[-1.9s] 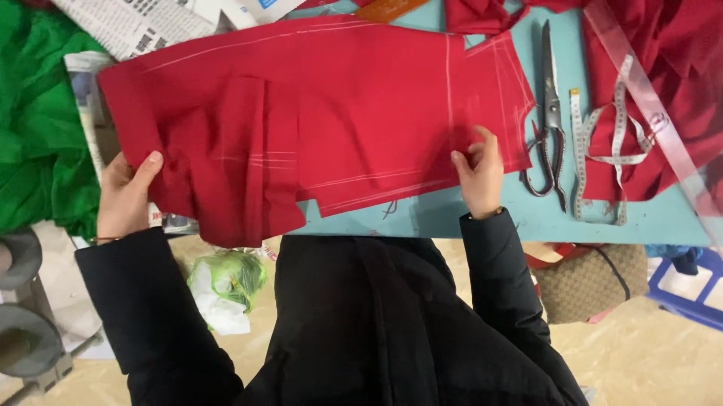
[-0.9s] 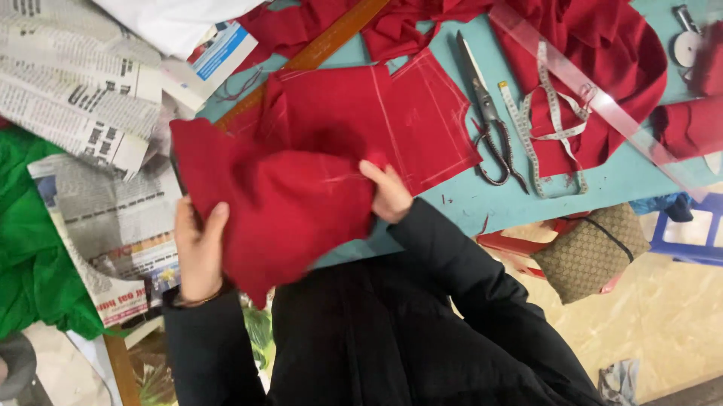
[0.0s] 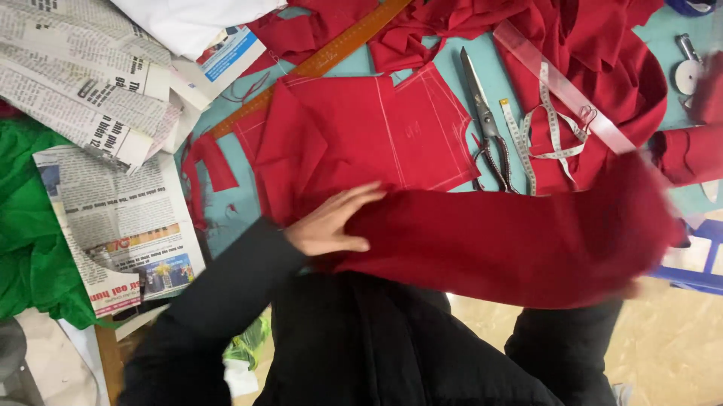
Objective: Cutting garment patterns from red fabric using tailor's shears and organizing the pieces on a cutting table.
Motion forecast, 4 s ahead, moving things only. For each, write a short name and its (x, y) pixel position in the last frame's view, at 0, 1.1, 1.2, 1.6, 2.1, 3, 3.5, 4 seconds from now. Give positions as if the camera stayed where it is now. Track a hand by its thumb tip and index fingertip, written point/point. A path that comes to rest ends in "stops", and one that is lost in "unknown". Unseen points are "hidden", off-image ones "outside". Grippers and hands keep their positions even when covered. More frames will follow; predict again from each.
large chalk-marked red fabric panel: (435, 231) (208, 114) (252, 117) (286, 152) (276, 164) (261, 160) stops
long clear plastic ruler: (582, 111) (582, 111) (582, 111) (582, 111) (582, 111) (595, 129) (594, 161) (593, 203)
right hand: (498, 241)/(494, 220) (448, 63)/(440, 57) (451, 72)/(428, 75) (442, 147)/(446, 138) (481, 192)/(488, 185) (582, 135)/(606, 130) (639, 126)/(651, 141) (675, 189)/(668, 186)

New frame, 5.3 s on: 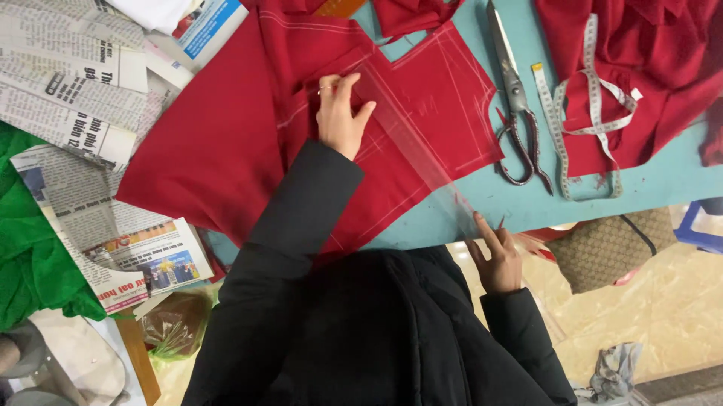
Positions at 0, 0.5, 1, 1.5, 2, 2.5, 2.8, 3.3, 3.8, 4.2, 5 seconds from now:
left hand: (371, 104)/(358, 75) (373, 100)/(364, 73) (374, 101)/(366, 74) (375, 101)/(366, 75) (375, 101)/(366, 75) (375, 101)/(365, 75) (375, 101)/(365, 74) (376, 101)/(367, 75) (376, 100)/(367, 74) (377, 102)/(367, 75) (386, 111)/(376, 90)

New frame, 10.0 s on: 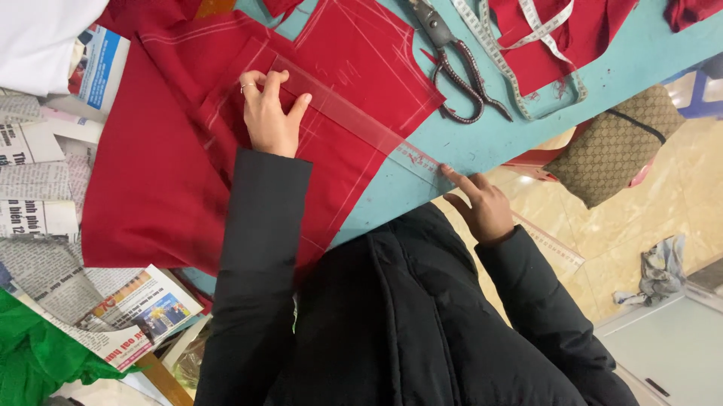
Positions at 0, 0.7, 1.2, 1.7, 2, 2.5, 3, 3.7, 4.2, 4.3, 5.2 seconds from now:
large chalk-marked red fabric panel: (198, 150) (219, 168) (172, 212) (104, 213) (165, 172) (231, 122) (69, 214) (73, 247) stops
red fabric bodice piece: (367, 65) (367, 65) (367, 65) (367, 65) (367, 65) (367, 65) (367, 65) (367, 65) (308, 118) (314, 114) hidden
long clear plastic ruler: (424, 165) (447, 142) (395, 140) (344, 194) (373, 189) (405, 195) (441, 146) outside (470, 8) (469, 12) (463, 0)
left hand: (306, 97)/(287, 79) (312, 220)/(316, 206) (122, 276)/(106, 276) (24, 319)/(1, 318) (240, 194)/(207, 146) (152, 153)/(126, 150) (34, 213)/outside (237, 187)/(205, 196) (247, 181)/(202, 188) (246, 178)/(212, 187) (87, 170)/(81, 164)
right hand: (447, 196)/(446, 167) (469, 177)/(475, 149) (437, 182)/(439, 151) (380, 229)/(381, 203) (396, 238)/(404, 215) (420, 240)/(435, 219) (459, 181)/(470, 153) (497, 46)/(508, 6) (498, 46)/(508, 6) (497, 47)/(513, 8) (532, 81)/(560, 45)

